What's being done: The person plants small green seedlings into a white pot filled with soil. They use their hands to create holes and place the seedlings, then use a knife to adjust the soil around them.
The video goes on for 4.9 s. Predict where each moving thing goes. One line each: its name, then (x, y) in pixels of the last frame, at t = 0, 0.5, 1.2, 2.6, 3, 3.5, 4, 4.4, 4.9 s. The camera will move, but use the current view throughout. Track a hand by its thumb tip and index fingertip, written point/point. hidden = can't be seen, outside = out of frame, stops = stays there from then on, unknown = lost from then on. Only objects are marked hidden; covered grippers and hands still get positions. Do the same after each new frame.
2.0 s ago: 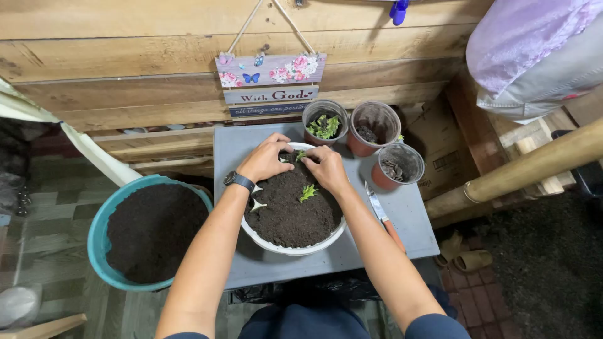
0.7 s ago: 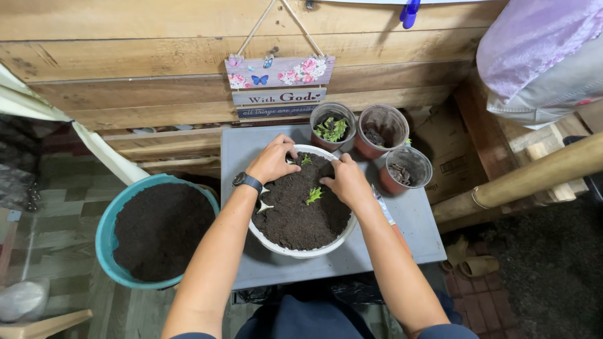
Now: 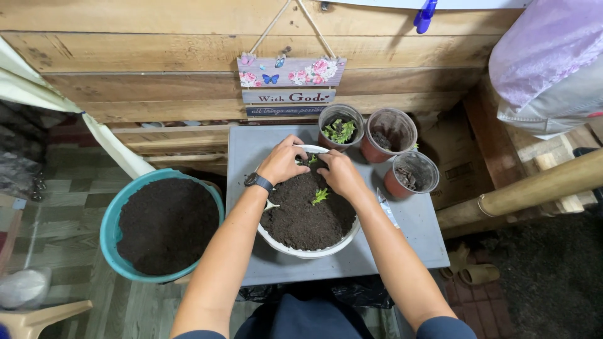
leafy green seedling: (320, 196) (320, 196) (320, 196) (330, 184) (322, 177) (331, 161) stops
left hand: (307, 171)/(304, 160) (307, 171)/(305, 159) (299, 166)/(303, 157) (330, 191)/(326, 178) (318, 180)/(315, 175) (317, 171)/(314, 164) (315, 184)/(313, 179) (317, 175)/(314, 164) (324, 176)/(326, 155)
right hand: (318, 173)/(319, 157) (318, 172)/(318, 161) (319, 171)/(326, 164) (336, 187)/(337, 178) (341, 178)/(341, 168) (335, 163)/(338, 157) (331, 167)/(332, 159) (333, 169)/(332, 161) (334, 171)/(334, 164)

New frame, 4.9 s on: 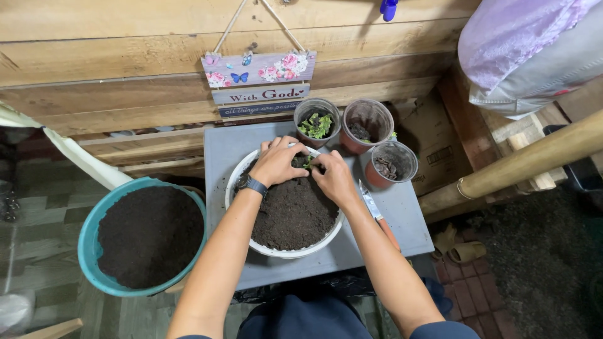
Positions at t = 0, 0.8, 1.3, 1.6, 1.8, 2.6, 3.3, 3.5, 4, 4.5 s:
left hand: (305, 176)/(305, 155) (302, 179)/(300, 159) (303, 180)/(299, 161) (302, 181)/(299, 162) (302, 181)/(300, 164) (300, 180)/(301, 166) (281, 163)/(294, 148) stops
right hand: (315, 171)/(315, 163) (320, 169)/(321, 158) (320, 187)/(326, 174) (320, 181)/(322, 167) (315, 181)/(317, 165) (315, 177)/(315, 168) (297, 185)/(294, 171) (294, 188)/(291, 180) (314, 195)/(314, 180) (327, 167)/(316, 161)

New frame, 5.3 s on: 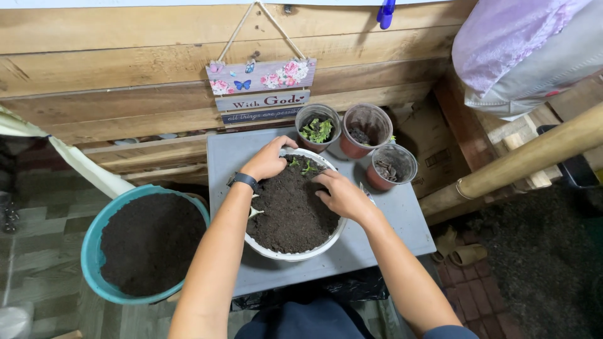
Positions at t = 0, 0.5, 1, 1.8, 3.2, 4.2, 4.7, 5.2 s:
small thin green seedling: hidden hidden hidden hidden hidden hidden (303, 130) (268, 184)
left hand: (280, 161)/(294, 147) (254, 172)/(265, 155) (246, 173)/(255, 156) (244, 174)/(252, 156) (246, 179)/(257, 163) (248, 179)/(260, 165) (244, 178)/(256, 163) (239, 183)/(249, 170)
right hand: (318, 196)/(315, 182) (293, 193)/(281, 182) (312, 193)/(305, 178) (276, 204)/(272, 193) (300, 198)/(299, 189) (329, 131)/(314, 128) (308, 135)/(310, 129) (274, 188)/(275, 181)

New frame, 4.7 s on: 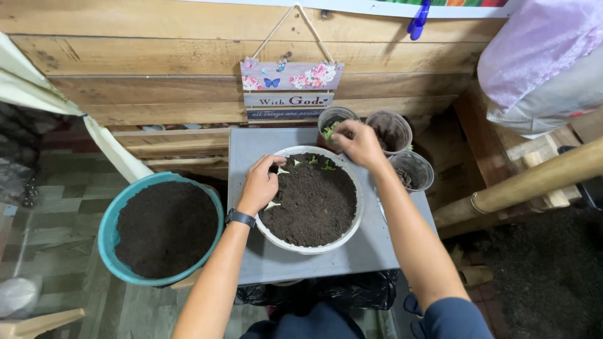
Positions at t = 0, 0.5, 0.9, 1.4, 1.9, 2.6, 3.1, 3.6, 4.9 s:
small thin green seedling: (330, 132) (291, 182) (288, 188) stops
left hand: (269, 173)/(282, 160) (265, 177)/(275, 166) (273, 193)/(279, 184) (271, 194)/(278, 190) (270, 193)/(277, 190) (273, 194)/(274, 187) (282, 197)/(281, 190) (282, 195)/(283, 190) (283, 197)/(277, 184)
right hand: (334, 138)/(336, 132) (296, 186)/(298, 179) (294, 191)/(294, 184) (292, 195)/(292, 187) (298, 196)/(295, 190) (297, 202)/(294, 180) (295, 202)/(296, 183) (294, 199)/(294, 186) (306, 191)/(304, 178)

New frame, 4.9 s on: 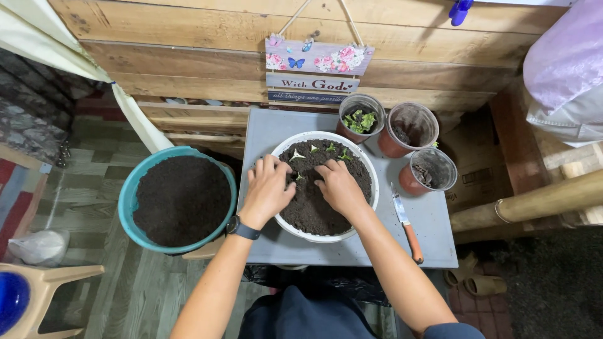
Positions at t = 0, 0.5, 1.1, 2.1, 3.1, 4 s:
left hand: (293, 186)/(288, 173) (276, 175)/(287, 161) (290, 178)/(289, 173) (313, 147)/(312, 133) (307, 150)/(309, 141) (312, 159)/(314, 149)
right hand: (318, 183)/(317, 169) (296, 175)/(290, 169) (322, 184)/(318, 172) (372, 122)/(370, 122) (374, 121)/(372, 118) (335, 156)/(335, 153)

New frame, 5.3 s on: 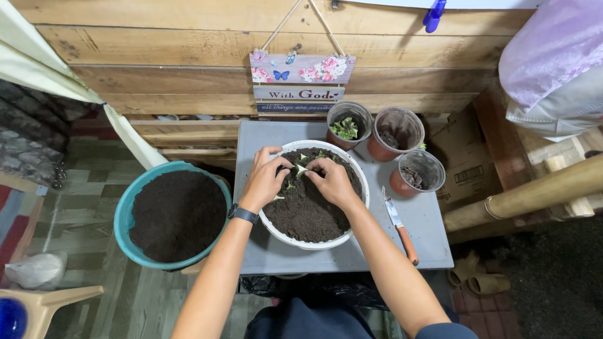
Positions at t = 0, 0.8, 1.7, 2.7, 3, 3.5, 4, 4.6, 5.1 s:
right hand: (307, 174)/(309, 168) (307, 177)/(311, 171) (308, 178)/(312, 172) (302, 184)/(308, 167) (301, 181)/(305, 170) (302, 181)/(305, 171) (299, 201)/(308, 184) (312, 189)/(316, 180) (319, 182)/(321, 168)

